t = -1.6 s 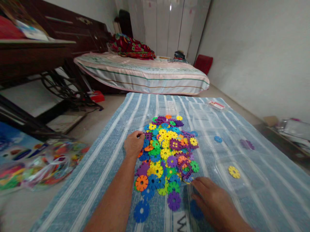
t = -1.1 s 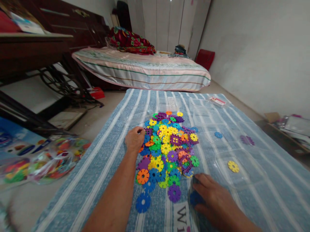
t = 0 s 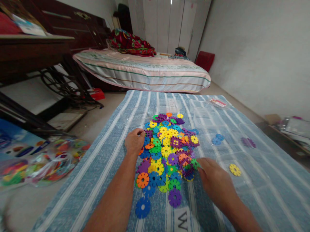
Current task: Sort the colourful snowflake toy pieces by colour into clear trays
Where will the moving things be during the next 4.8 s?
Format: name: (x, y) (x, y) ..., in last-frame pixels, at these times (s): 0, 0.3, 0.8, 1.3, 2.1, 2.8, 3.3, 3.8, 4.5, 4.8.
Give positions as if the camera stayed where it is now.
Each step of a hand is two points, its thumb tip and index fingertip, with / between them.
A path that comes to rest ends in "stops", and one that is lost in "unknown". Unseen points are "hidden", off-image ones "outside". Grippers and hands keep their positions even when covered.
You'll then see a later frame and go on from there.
green snowflake disc: (195, 164) (196, 159) (197, 152) (209, 115) (212, 124) stops
purple square window piece: (186, 168) (186, 168) (186, 168) (186, 168) (186, 168) (186, 168) (183, 160) (185, 161) (256, 128) (244, 141)
right hand: (201, 166)/(194, 165) (198, 170)/(190, 163) (203, 155)/(200, 158) (214, 127)/(209, 123) (204, 132)/(203, 127) (206, 134)/(204, 130) (189, 159)/(184, 155) (189, 172)/(187, 155) (251, 130)/(256, 128) (223, 153)/(221, 148)

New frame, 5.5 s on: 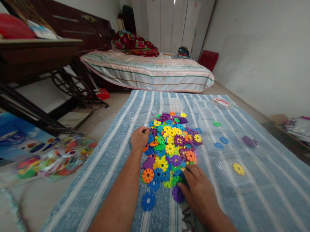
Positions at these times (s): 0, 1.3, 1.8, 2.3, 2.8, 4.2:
purple snowflake disc: (178, 194) (182, 191) (182, 191) (189, 167) (244, 126) (245, 136)
right hand: (183, 182)/(182, 173) (183, 193)/(182, 177) (186, 189)/(182, 187) (193, 163)/(191, 169) (247, 127)/(247, 131) (190, 161)/(186, 162)

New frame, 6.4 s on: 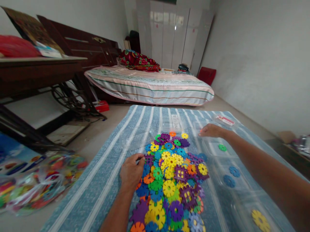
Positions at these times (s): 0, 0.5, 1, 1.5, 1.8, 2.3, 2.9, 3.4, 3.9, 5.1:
purple snowflake disc: (176, 210) (176, 210) (176, 210) (176, 210) (176, 210) (176, 210) (176, 210) (179, 208) (183, 220) (275, 179)
right hand: (197, 136)/(206, 138) (193, 135)/(196, 136) outside outside outside outside (197, 212)/(189, 203) (184, 216)/(180, 200) (188, 219)/(185, 225) (202, 227)/(199, 219)

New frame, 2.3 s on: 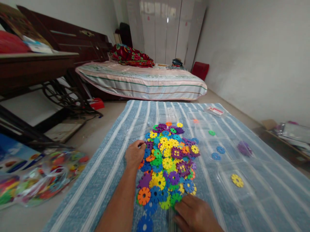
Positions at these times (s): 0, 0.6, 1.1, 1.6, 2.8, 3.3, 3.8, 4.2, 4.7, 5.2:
purple snowflake disc: (174, 178) (174, 178) (174, 177) (177, 182) (244, 147) hidden hidden hidden hidden hidden
blue snowflake disc: (189, 186) hidden hidden hidden (190, 185) (190, 185) (192, 181) (223, 156) stops
right hand: (173, 215)/(177, 215) (188, 177)/(182, 172) (179, 182)/(175, 171) (181, 181)/(179, 184) (193, 188)/(190, 183) (191, 191)/(189, 186) (198, 180)/(195, 185) (212, 165)/(210, 163) (191, 193)/(190, 187) (194, 185)/(192, 192)

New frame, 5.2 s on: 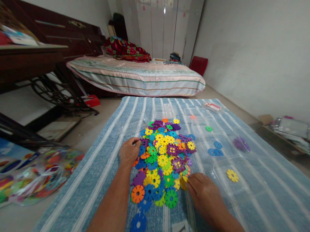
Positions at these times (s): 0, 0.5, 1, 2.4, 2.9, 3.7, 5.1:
yellow snowflake disc: (184, 183) (226, 172) (231, 183) stops
purple square window piece: (178, 164) (178, 164) (178, 164) (253, 135) (251, 151) stops
green snowflake disc: (184, 171) (184, 171) (184, 171) (184, 171) (184, 171) (184, 163) (205, 131)
right hand: (189, 182)/(187, 188) (229, 173)/(229, 173) (188, 183)/(187, 187) (252, 142)/(250, 141) (197, 173)/(192, 172) (186, 171)/(182, 169) (174, 200)/(172, 194)

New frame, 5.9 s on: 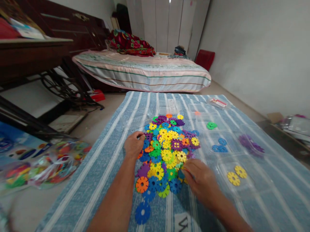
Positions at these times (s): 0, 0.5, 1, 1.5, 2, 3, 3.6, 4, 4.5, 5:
blue snowflake disc: (175, 186) (176, 184) (195, 163) (212, 143) stops
green snowflake disc: (172, 175) (172, 175) (172, 175) (172, 175) (172, 178) (206, 129) stops
blue snowflake disc: (154, 183) (154, 183) (154, 183) (154, 183) (154, 183) (154, 183) (152, 188) (182, 169) (217, 146) (217, 146)
right hand: (186, 169)/(183, 170) (176, 186)/(176, 179) (202, 159)/(202, 159) (177, 176)/(178, 171) (179, 177)/(177, 178) (165, 180)/(162, 174) (156, 186)/(154, 182) (196, 157)/(195, 158) (167, 180)/(163, 177) (162, 181)/(159, 180)

